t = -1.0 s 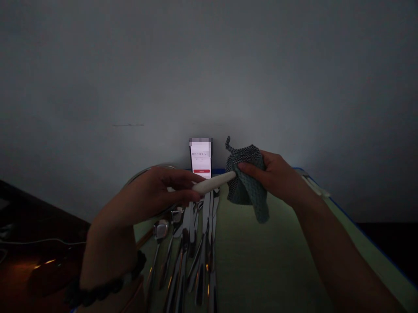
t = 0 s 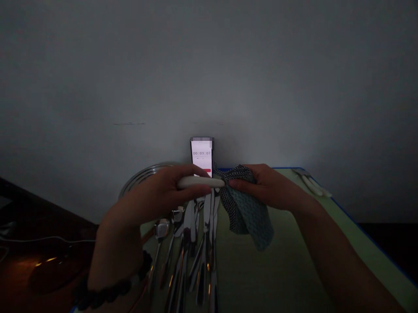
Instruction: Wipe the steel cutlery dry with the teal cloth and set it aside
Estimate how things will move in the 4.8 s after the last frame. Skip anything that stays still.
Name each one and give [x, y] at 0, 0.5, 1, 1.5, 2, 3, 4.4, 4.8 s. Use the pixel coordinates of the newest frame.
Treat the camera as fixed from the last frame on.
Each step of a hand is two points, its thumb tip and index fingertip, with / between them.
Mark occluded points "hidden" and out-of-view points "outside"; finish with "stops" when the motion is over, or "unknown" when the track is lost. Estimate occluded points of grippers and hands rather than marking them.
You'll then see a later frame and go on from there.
white-handled steel fork: [215, 183] [213, 182] [213, 185] [216, 181] [208, 171] [194, 154] [201, 170] [198, 182]
teal cloth: [245, 203] [237, 190] [235, 195] [236, 195] [236, 195] [230, 190] [242, 163] [228, 184]
left hand: [209, 189]/[210, 183] [209, 194]/[208, 192] [208, 195]/[206, 197] [201, 184]/[208, 178] unknown
right hand: [229, 184]/[232, 190] [234, 182]/[227, 180] [232, 186]/[228, 186] [234, 186]/[233, 188] [231, 185]/[231, 186] [229, 160]/[222, 164] [251, 153]/[247, 153] [236, 173]/[231, 186]

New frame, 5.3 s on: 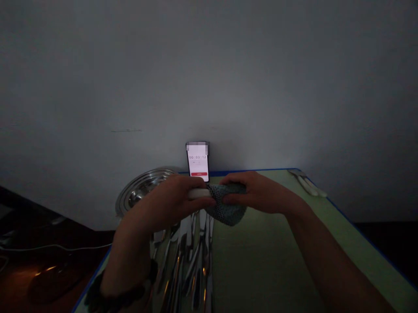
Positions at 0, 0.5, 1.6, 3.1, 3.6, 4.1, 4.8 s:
white-handled steel fork: [204, 192] [204, 188] [208, 188] [207, 190] [216, 197] [218, 202] [220, 209]
teal cloth: [227, 203] [234, 195] [232, 191] [234, 210] [241, 222] [238, 229] [247, 223]
left hand: [214, 201]/[211, 201] [206, 194]/[203, 202] [210, 196]/[202, 208] [208, 187]/[202, 195] [220, 198]/[210, 218] [213, 208]/[202, 222] [199, 207]/[191, 221]
right hand: [222, 200]/[216, 194] [234, 184]/[227, 184] [231, 182]/[231, 185] [226, 202]/[224, 202] [225, 207]/[227, 211] [220, 217]/[222, 219] [239, 214]/[234, 212]

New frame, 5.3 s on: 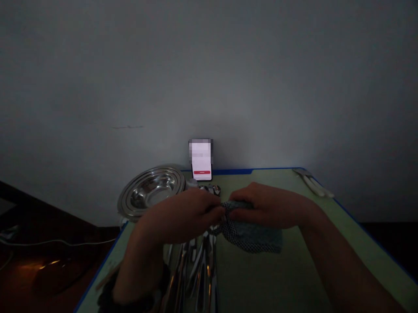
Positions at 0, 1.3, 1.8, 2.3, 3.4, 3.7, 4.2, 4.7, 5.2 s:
white-handled steel fork: hidden [226, 205] [230, 193] [225, 182] [230, 181] [227, 182] [220, 194] [226, 191] [227, 193]
teal cloth: [250, 229] [251, 221] [253, 212] [247, 202] [262, 200] [260, 205] [254, 216] [250, 216] [255, 212]
left hand: [225, 211]/[213, 226] [228, 202]/[220, 216] [223, 189]/[218, 194] [222, 180]/[224, 181] [227, 179]/[224, 178] [227, 175]/[219, 190] [224, 202]/[224, 209] [232, 200]/[228, 209] [230, 201]/[224, 211]
right hand: [230, 217]/[232, 218] [234, 207]/[240, 212] [238, 199]/[243, 203] [234, 188]/[237, 194] [249, 191]/[248, 191] [248, 195]/[247, 198] [244, 207]/[242, 208] [239, 206]/[242, 210] [241, 202]/[247, 207]

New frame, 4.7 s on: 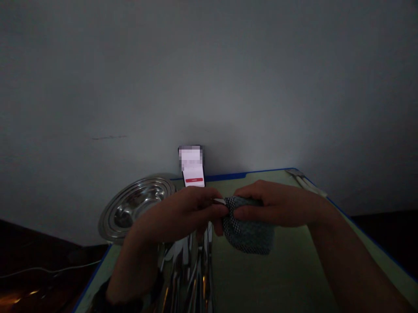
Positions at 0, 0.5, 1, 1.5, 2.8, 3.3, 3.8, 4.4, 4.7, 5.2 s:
white-handled steel fork: [220, 202] [221, 203] [220, 203] [220, 202] [236, 190] [228, 193] [228, 200] [227, 201] [228, 199] [229, 196]
teal cloth: [248, 228] [253, 223] [254, 223] [254, 228] [256, 204] [251, 196] [253, 216] [253, 217] [251, 204] [258, 211]
left hand: [227, 211]/[224, 221] [225, 212]/[219, 224] [224, 211]/[218, 224] [224, 211]/[217, 222] [208, 193]/[216, 189] [213, 194]/[213, 197] [225, 200]/[222, 204] [224, 196]/[222, 202] [220, 193]/[218, 199] [216, 191]/[212, 197]
right hand: [235, 218]/[239, 222] [237, 213]/[244, 217] [243, 212]/[244, 216] [234, 213]/[244, 217] [247, 201]/[242, 192] [243, 204]/[239, 192] [233, 201]/[243, 207] [239, 206]/[243, 209] [243, 208]/[243, 204] [237, 206]/[245, 207]

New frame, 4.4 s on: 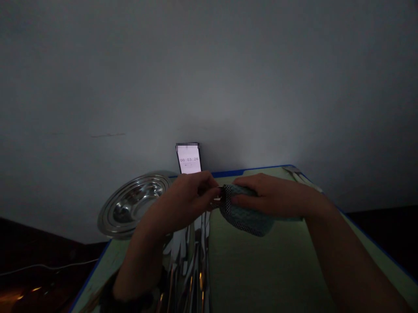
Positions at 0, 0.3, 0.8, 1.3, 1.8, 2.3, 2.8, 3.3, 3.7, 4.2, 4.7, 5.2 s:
white-handled steel fork: [221, 197] [222, 194] [223, 191] [227, 194] [224, 198] [218, 198] [213, 199] [221, 196] [218, 195] [220, 194] [223, 193] [217, 193]
teal cloth: [246, 211] [245, 199] [251, 205] [251, 208] [248, 209] [250, 211] [246, 217] [258, 217] [256, 216] [257, 214] [255, 212] [249, 215]
left hand: [219, 191]/[216, 197] [215, 189]/[213, 195] [210, 186]/[207, 192] [217, 189]/[214, 196] [224, 197]/[220, 204] [228, 203]/[222, 222] [215, 194]/[208, 211] [196, 190]/[186, 208] [198, 191]/[188, 207] [202, 191]/[199, 204] [219, 190]/[217, 200] [217, 193]/[207, 207]
right hand: [232, 201]/[237, 204] [236, 203]/[238, 199] [230, 201]/[239, 202] [233, 201]/[235, 200] [232, 203]/[237, 206] [233, 204]/[236, 208] [220, 203]/[232, 207] [237, 205]/[244, 211] [233, 207]/[240, 210] [235, 203]/[237, 206] [229, 198]/[237, 203] [224, 199]/[233, 206]

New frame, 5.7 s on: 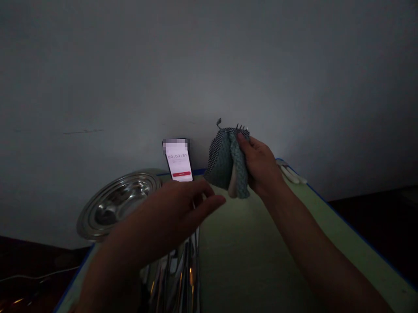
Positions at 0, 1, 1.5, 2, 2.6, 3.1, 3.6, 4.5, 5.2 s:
white-handled steel fork: [235, 171] [188, 190] [192, 187] [193, 191] [190, 188] [192, 189] [193, 188] [196, 189] [179, 176]
teal cloth: [227, 162] [227, 199] [227, 199] [226, 200] [223, 195] [225, 194] [226, 189] [230, 193] [243, 184]
left hand: [222, 199]/[208, 210] [202, 193]/[197, 196] [202, 191]/[199, 195] [203, 195]/[204, 193] [199, 192]/[198, 194] [201, 190]/[194, 199] [203, 189]/[195, 203] [195, 191]/[196, 207] [188, 183]/[193, 165]
right hand: [237, 133]/[229, 140] [208, 187]/[216, 188] [216, 180]/[219, 187] [214, 187]/[213, 186] [215, 185]/[208, 184] [213, 183]/[213, 182] [225, 182]/[211, 182] [225, 178]/[219, 183] [233, 143]/[228, 156]

